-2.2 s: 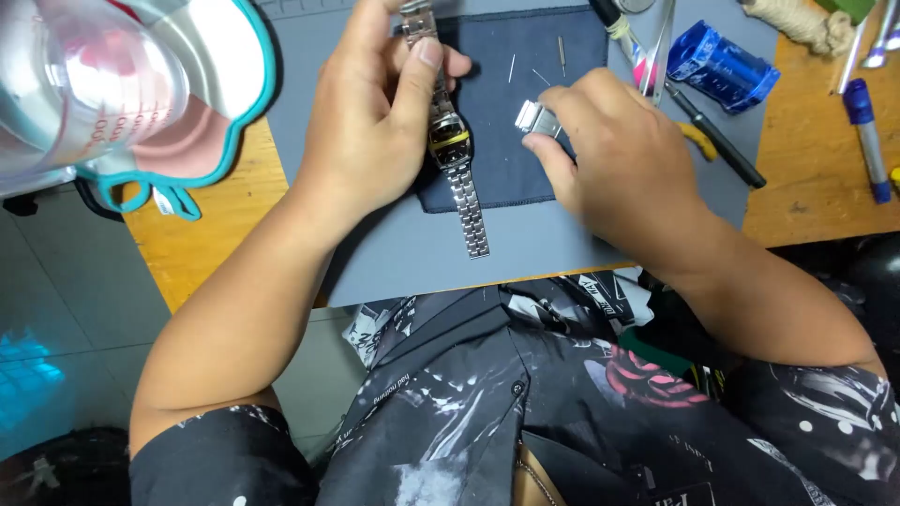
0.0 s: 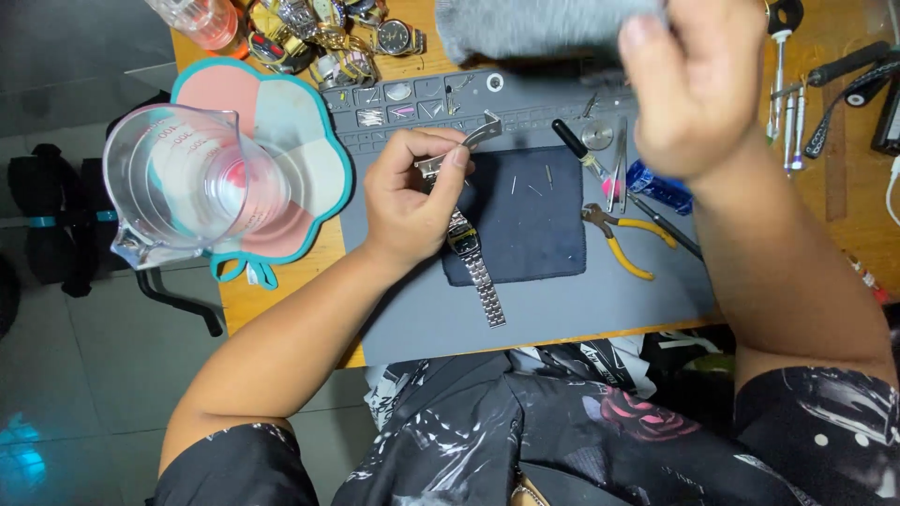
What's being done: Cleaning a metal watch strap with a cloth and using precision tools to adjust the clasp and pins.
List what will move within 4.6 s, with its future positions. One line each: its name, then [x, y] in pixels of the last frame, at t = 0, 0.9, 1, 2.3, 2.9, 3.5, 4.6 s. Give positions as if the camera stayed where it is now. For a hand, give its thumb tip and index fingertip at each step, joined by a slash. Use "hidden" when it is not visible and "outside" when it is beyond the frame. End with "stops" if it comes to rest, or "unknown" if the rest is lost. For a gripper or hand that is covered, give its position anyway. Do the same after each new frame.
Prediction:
folding metal watch clasp: [461, 146] [486, 150] [495, 149] [499, 142] [501, 140] [564, 110] hidden
gray cleaning cloth: hidden [526, 106] [525, 105] [532, 105] [532, 102] [541, 114] [522, 128]
left hand: [461, 152]/[454, 154] [507, 151]/[509, 151] [507, 150]/[509, 150] [510, 139]/[513, 137] [509, 145]/[514, 141] [517, 160]/[518, 154] [518, 160]/[494, 155]

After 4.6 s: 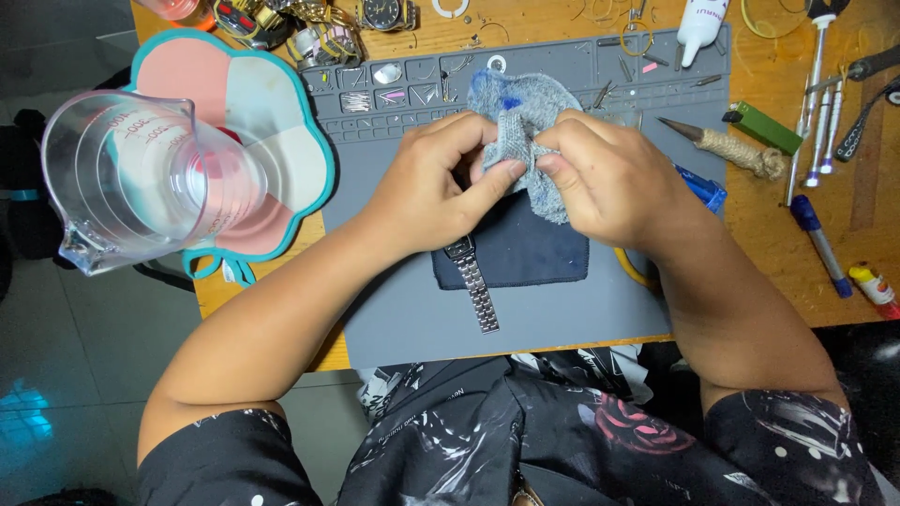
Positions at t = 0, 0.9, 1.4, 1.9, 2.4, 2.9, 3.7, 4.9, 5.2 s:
gray cleaning cloth: [526, 129] [522, 164] [520, 159] [519, 165] [517, 170] [521, 167] [527, 159] [527, 172] [516, 183]
left hand: [519, 167]/[493, 161] [517, 177]/[478, 177] [502, 170]/[482, 179] [501, 166]/[493, 176] [507, 174]/[478, 179] [488, 155]/[495, 160] [470, 163]/[491, 149] [495, 150]/[487, 176] [492, 163]/[490, 167]
right hand: [547, 156]/[549, 150] [540, 153]/[540, 147] [544, 145]/[533, 151] [541, 152]/[529, 154] [545, 156]/[528, 154] [550, 146]/[534, 144] [546, 144]/[553, 129] [559, 131]/[556, 150] [537, 154]/[524, 150]

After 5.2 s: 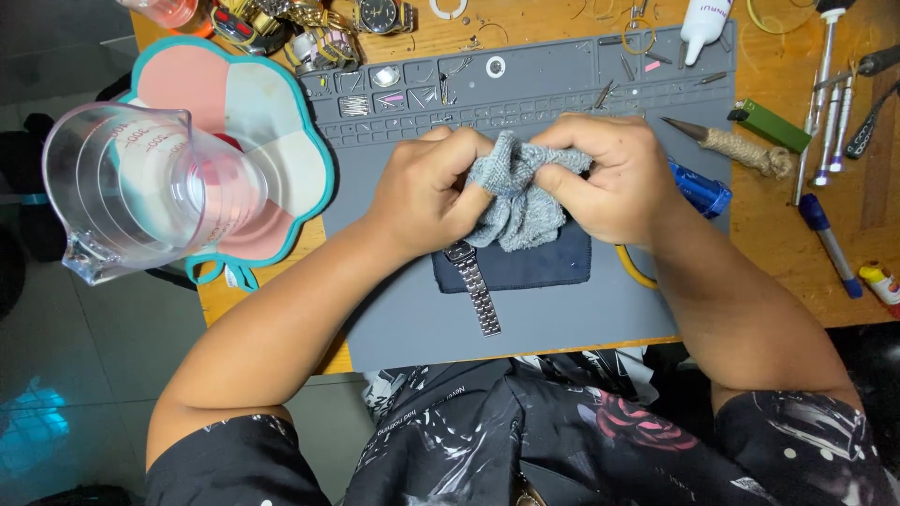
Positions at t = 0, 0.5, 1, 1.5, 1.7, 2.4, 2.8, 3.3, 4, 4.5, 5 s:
folding metal watch clasp: hidden hidden hidden hidden hidden [537, 136] [499, 137] [577, 133] [614, 123] [549, 154] [546, 150]
gray cleaning cloth: [517, 187] [519, 190] [519, 181] [523, 186] [524, 182] [540, 171] [531, 162] [541, 179] [539, 98] stops
left hand: [493, 169]/[491, 173] [489, 167]/[486, 190] [477, 156]/[482, 172] [490, 161]/[465, 184] [466, 182]/[509, 148] [476, 156]/[484, 166] [492, 153]/[453, 181] [527, 152]/[541, 131] [431, 125]/[409, 109] [448, 161]/[408, 171] [437, 173]/[412, 158]
right hand: [538, 159]/[524, 155] [553, 159]/[535, 158] [553, 145]/[554, 152] [550, 156]/[546, 150] [557, 151]/[537, 135] [590, 101]/[583, 117] [641, 119]/[686, 16] [595, 130]/[594, 127] [617, 137]/[618, 147] [559, 171]/[562, 189] [562, 173]/[564, 184]

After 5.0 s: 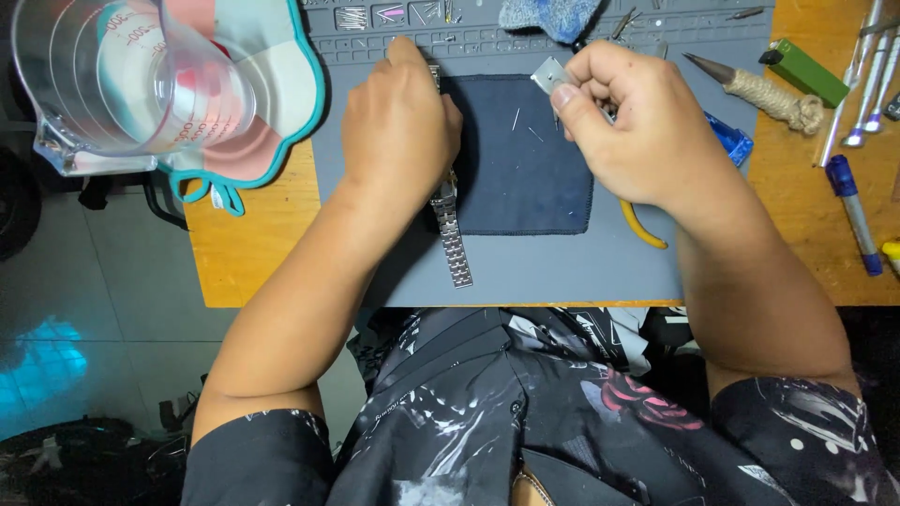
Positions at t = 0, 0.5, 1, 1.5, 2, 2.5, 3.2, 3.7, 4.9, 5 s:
metal strap wristwatch: [444, 190] [452, 185] [469, 167] [445, 147] [449, 145] [439, 149] [447, 157] [443, 154] [432, 152] [424, 157]
folding metal watch clasp: [553, 79] [521, 188] [546, 178] stops
steel tweezers: hidden [656, 94] [656, 94] [623, 73] [608, 123] [570, 122] [570, 187] [565, 185] [607, 176] [642, 127]
small thin metal pin: [534, 134] [534, 134] [534, 134] [534, 134] [534, 134] [534, 134] hidden hidden hidden [558, 138]
left hand: [435, 102]/[409, 82] [432, 104]/[416, 91] [485, 77]/[480, 92] [480, 68]/[490, 75] [481, 63]/[491, 74] [473, 68]/[481, 79] [479, 72]/[481, 125] [474, 71]/[473, 104] [472, 63]/[474, 84] [470, 56]/[483, 85]
right hand: [564, 94]/[566, 109] [535, 203]/[541, 193] [654, 70]/[698, 81] [593, 77]/[617, 60] [573, 118]/[598, 110] [548, 112]/[561, 109] [557, 168]/[572, 196] [551, 169]/[566, 194] [593, 157]/[604, 173] [622, 104]/[651, 135]

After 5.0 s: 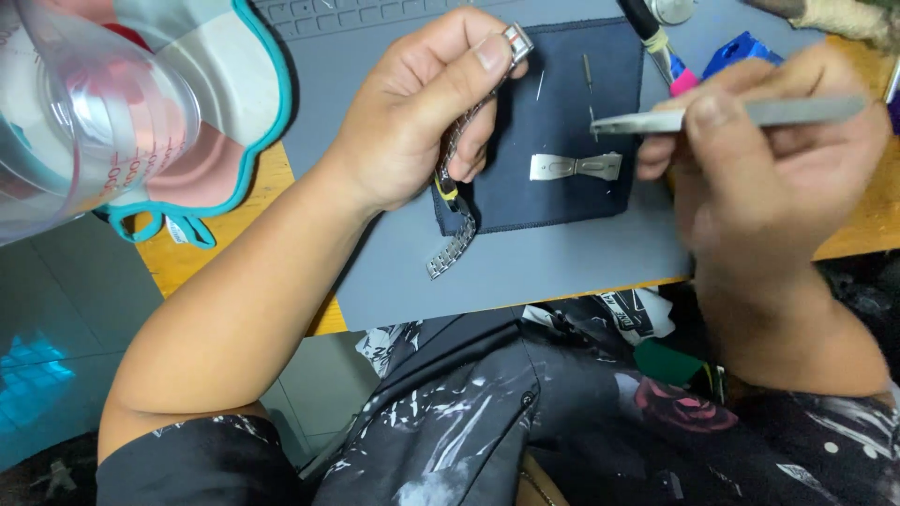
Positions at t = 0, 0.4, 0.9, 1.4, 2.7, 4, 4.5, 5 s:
metal strap wristwatch: [447, 190] [454, 197] [487, 153] [362, 165] [479, 122] [506, 129] [531, 126] [484, 124]
steel tweezers: [724, 117] [679, 38] [697, 59] [713, 51] [699, 84] [689, 95] [685, 112] [615, 110]
small thin metal pin: [593, 124] [555, 94] [571, 123] [578, 122] [564, 136] [552, 127] [551, 135] hidden
left hand: [503, 49]/[515, 80] [528, 87]/[529, 111] [540, 134]/[537, 146] [548, 178]/[539, 175] [530, 99]/[524, 114] [562, 139]/[543, 66] [547, 122]/[552, 81] [543, 116]/[535, 64]
right hand: [706, 93]/[743, 130] [654, 21]/[683, 47] [674, 45]/[694, 50] [686, 36]/[713, 46] [667, 63]/[693, 59] [654, 75]/[691, 84] [650, 97]/[684, 89] [607, 112]/[632, 117]

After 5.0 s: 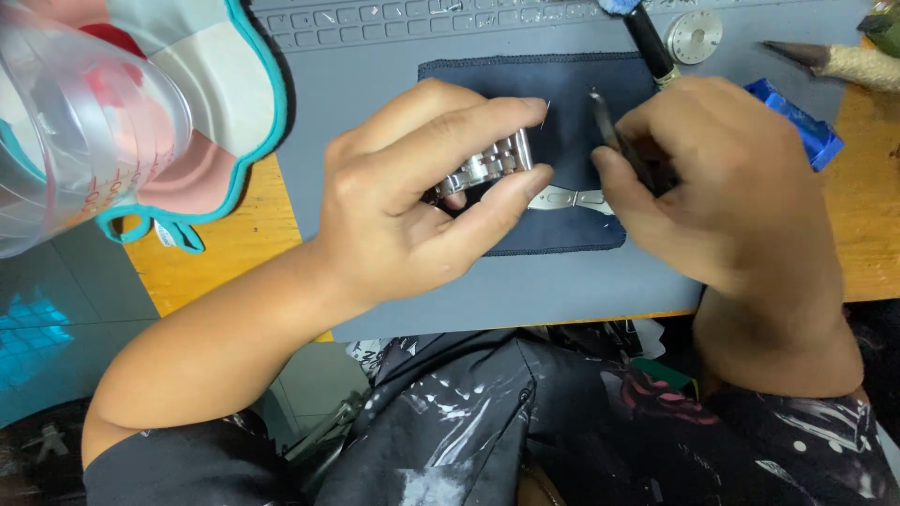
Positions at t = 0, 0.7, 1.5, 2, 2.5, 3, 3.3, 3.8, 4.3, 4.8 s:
metal strap wristwatch: [475, 171] [502, 425] [526, 311] [545, 202] [522, 176] [511, 164] [510, 163] [507, 163] [503, 164] [508, 188]
folding metal watch clasp: [574, 200] [572, 269] [571, 354] [587, 243] [571, 205] [551, 203] [548, 203] [544, 202] [538, 202] [532, 213]
steel tweezers: [622, 143] [580, 130] stops
left hand: [538, 168]/[533, 115] outside/[572, 306] [475, 336]/[527, 207] [550, 247]/[563, 206] [540, 232]/[532, 193] [532, 226]/[524, 190] [532, 225]/[524, 188] [534, 226]/[526, 187] [526, 220]/[524, 184] [521, 242]/[509, 227]
right hand: [612, 149]/[638, 157] [557, 222]/[580, 214] [567, 326]/[572, 326] [604, 241]/[618, 243] [587, 189]/[576, 201] [563, 195]/[554, 195] [562, 198]/[551, 197] [558, 196]/[549, 201] [555, 194]/[546, 198] [546, 206]/[539, 212]

